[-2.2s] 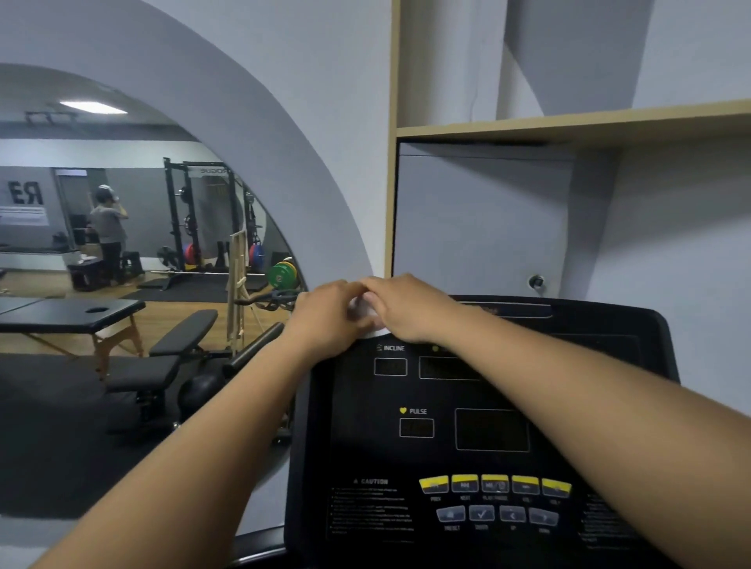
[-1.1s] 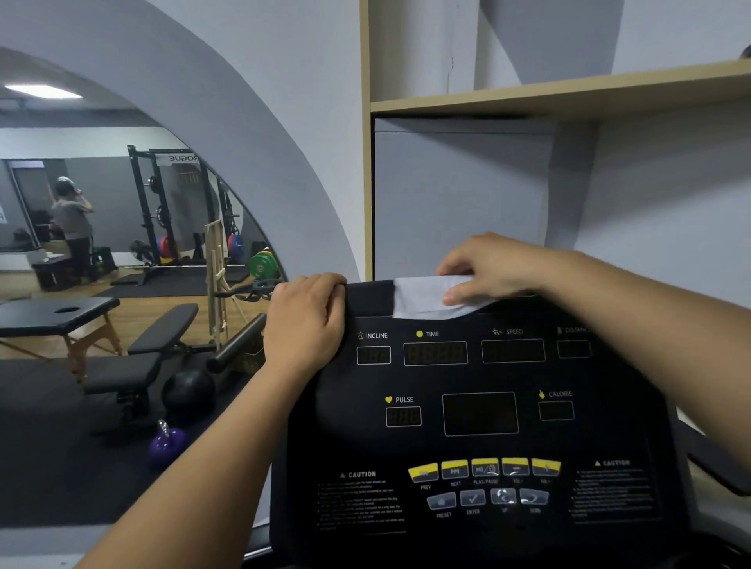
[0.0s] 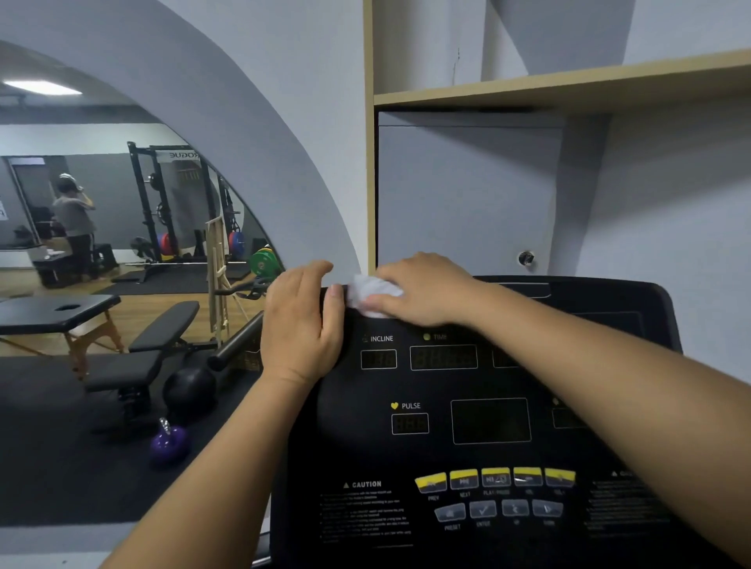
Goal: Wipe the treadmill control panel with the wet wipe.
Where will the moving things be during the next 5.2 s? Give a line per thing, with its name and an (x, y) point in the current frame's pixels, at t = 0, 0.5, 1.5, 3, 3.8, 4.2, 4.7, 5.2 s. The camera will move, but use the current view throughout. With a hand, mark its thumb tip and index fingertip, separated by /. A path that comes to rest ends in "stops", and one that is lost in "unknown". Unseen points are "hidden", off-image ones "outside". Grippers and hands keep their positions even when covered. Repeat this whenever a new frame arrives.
white wet wipe: (373, 293) (436, 289) (382, 340) (384, 284) (498, 287) (412, 291) (435, 288) (491, 276)
left hand: (331, 283)/(327, 263) (304, 272)/(306, 261) (281, 269)/(296, 264) (300, 275)/(299, 260) (322, 282)/(323, 295) (320, 288)/(324, 298) (310, 284)/(317, 286) (327, 279)/(327, 302)
right hand: (360, 297)/(383, 296) (412, 293)/(447, 295) (360, 393)/(339, 340) (314, 300)/(313, 294) (493, 291)/(504, 280) (342, 316)/(350, 291) (443, 294)/(462, 284) (498, 274)/(511, 289)

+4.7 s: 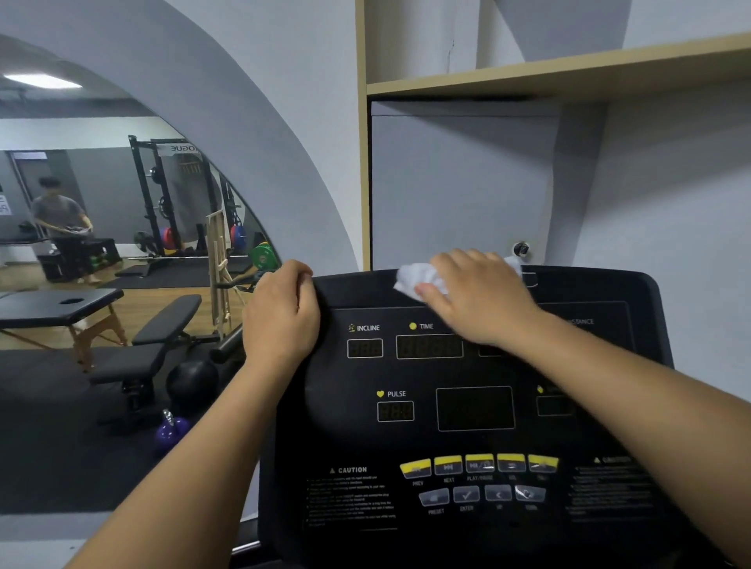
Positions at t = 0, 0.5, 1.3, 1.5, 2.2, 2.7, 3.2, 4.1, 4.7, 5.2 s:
white wet wipe: (425, 278) (481, 267) (523, 259) (496, 262) (400, 309) (316, 350) (315, 382) (295, 325) (300, 396) (301, 302)
left hand: (300, 274)/(307, 276) (316, 269)/(316, 292) (312, 275)/(308, 291) (310, 274)/(310, 293) (277, 261)/(283, 259) (251, 357)/(272, 365) (267, 395)/(286, 383) (294, 320)/(287, 309) (302, 389)/(308, 392) (334, 280)/(304, 298)
right hand: (432, 284)/(453, 275) (488, 264)/(501, 279) (538, 253)/(548, 287) (503, 250)/(517, 262) (297, 274)/(308, 280) (257, 421)/(259, 386) (297, 440)/(282, 401) (314, 318)/(292, 269) (342, 263)/(371, 283) (342, 259)/(367, 273)

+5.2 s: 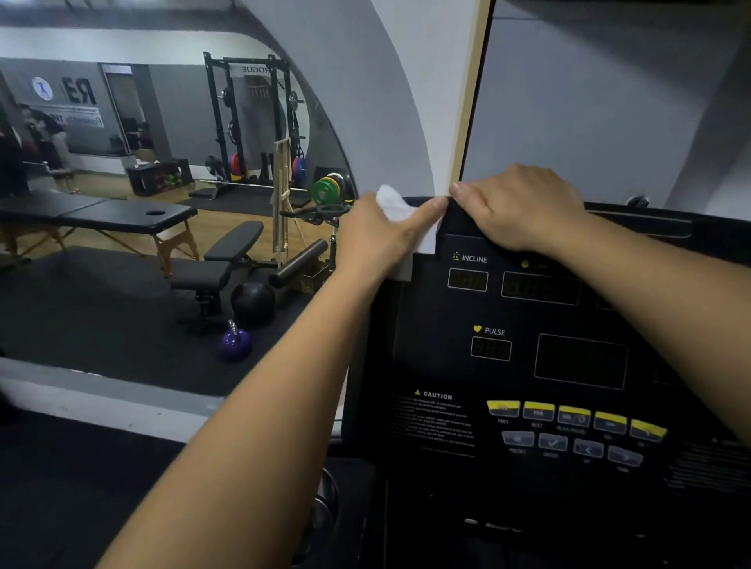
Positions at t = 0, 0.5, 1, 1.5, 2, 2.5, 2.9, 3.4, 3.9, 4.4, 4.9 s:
white wet wipe: (401, 223) (416, 267) (426, 359) (411, 270) (395, 410) (397, 335) (372, 305) (393, 260) (376, 290) (382, 392) (404, 236)
left hand: (445, 201)/(401, 221) (448, 263)/(385, 210) (473, 399)/(458, 314) (456, 276)/(413, 209) (449, 424)/(410, 342) (398, 347)/(367, 280) (386, 333)/(356, 292) (304, 344)/(321, 338) (289, 347)/(319, 347) (326, 348)/(348, 353) (341, 347)/(374, 351)
right hand: (455, 180)/(472, 202) (455, 182)/(469, 208) (471, 166)/(485, 204) (465, 180)/(481, 201) (416, 337)/(402, 327) (399, 345)/(393, 325) (369, 324)/(354, 296) (341, 326)/(364, 313) (357, 317)/(352, 296) (359, 445)/(348, 421) (403, 257)/(383, 210)

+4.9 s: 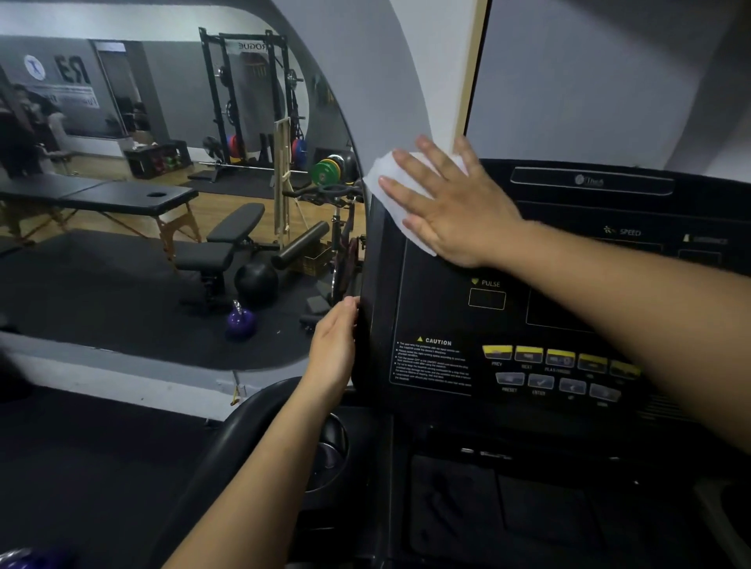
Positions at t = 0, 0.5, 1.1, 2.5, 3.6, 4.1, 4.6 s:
white wet wipe: (408, 194) (397, 289) (395, 302) (452, 348) (459, 277) (465, 278) (455, 283)
left hand: (350, 299)/(380, 303) (353, 300)/(376, 305) (352, 250)/(365, 270) (440, 269)/(436, 234) (413, 235)/(416, 239) (433, 238)/(440, 247) (427, 287)/(437, 255)
right hand: (407, 213)/(388, 169) (397, 331)/(370, 293) (401, 292)/(407, 279) (494, 234)/(439, 288) (494, 245)/(498, 243) (492, 229)/(494, 229) (497, 264)/(483, 256)

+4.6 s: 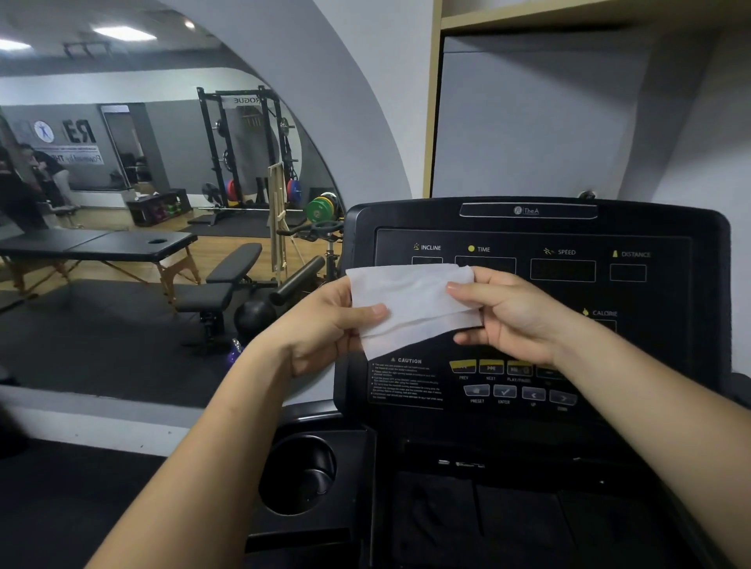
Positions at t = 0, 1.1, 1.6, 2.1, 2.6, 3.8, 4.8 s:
white wet wipe: (413, 306) (427, 308) (405, 313) (391, 275) (379, 259) (391, 231) (356, 254)
left hand: (387, 311)/(397, 283) (391, 314)/(393, 302) (407, 317)/(385, 299) (387, 313)/(384, 292) (340, 305)/(357, 312) (344, 323)/(369, 328) (331, 322)/(363, 331)
right hand: (448, 287)/(436, 281) (455, 296)/(455, 274) (412, 283)/(398, 249) (401, 251)/(387, 241) (396, 289)/(375, 257) (403, 260)/(388, 223) (362, 243)/(384, 241)

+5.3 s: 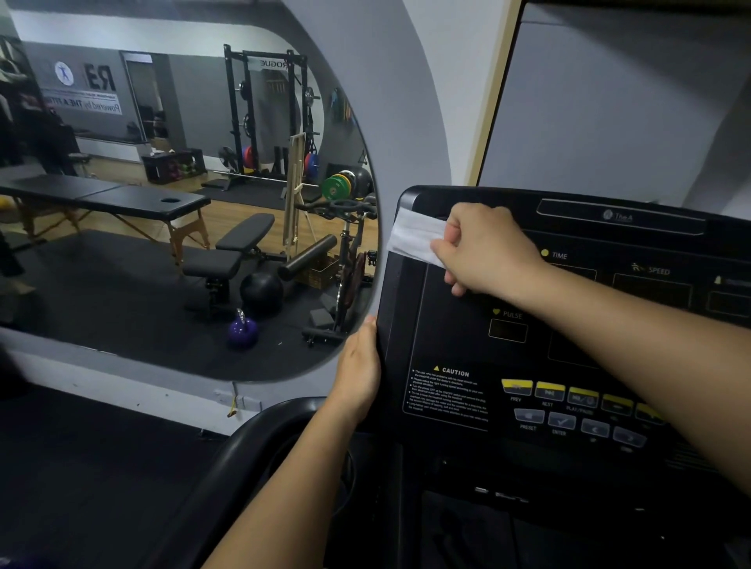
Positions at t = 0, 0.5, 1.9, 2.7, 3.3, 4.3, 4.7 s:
white wet wipe: (420, 237) (411, 243) (411, 379) (459, 397) (503, 349) (537, 343) hidden
left hand: (367, 315)/(399, 334) (369, 314)/(402, 334) (368, 318)/(401, 333) (370, 319)/(366, 293) (473, 288)/(473, 240) (478, 290)/(479, 239) (480, 290)/(481, 240)
right hand: (442, 242)/(447, 250) (431, 248)/(433, 246) (422, 447)/(387, 385) (481, 454)/(444, 395) (503, 422)/(492, 351) (560, 397)/(528, 343) (569, 190)/(594, 215)

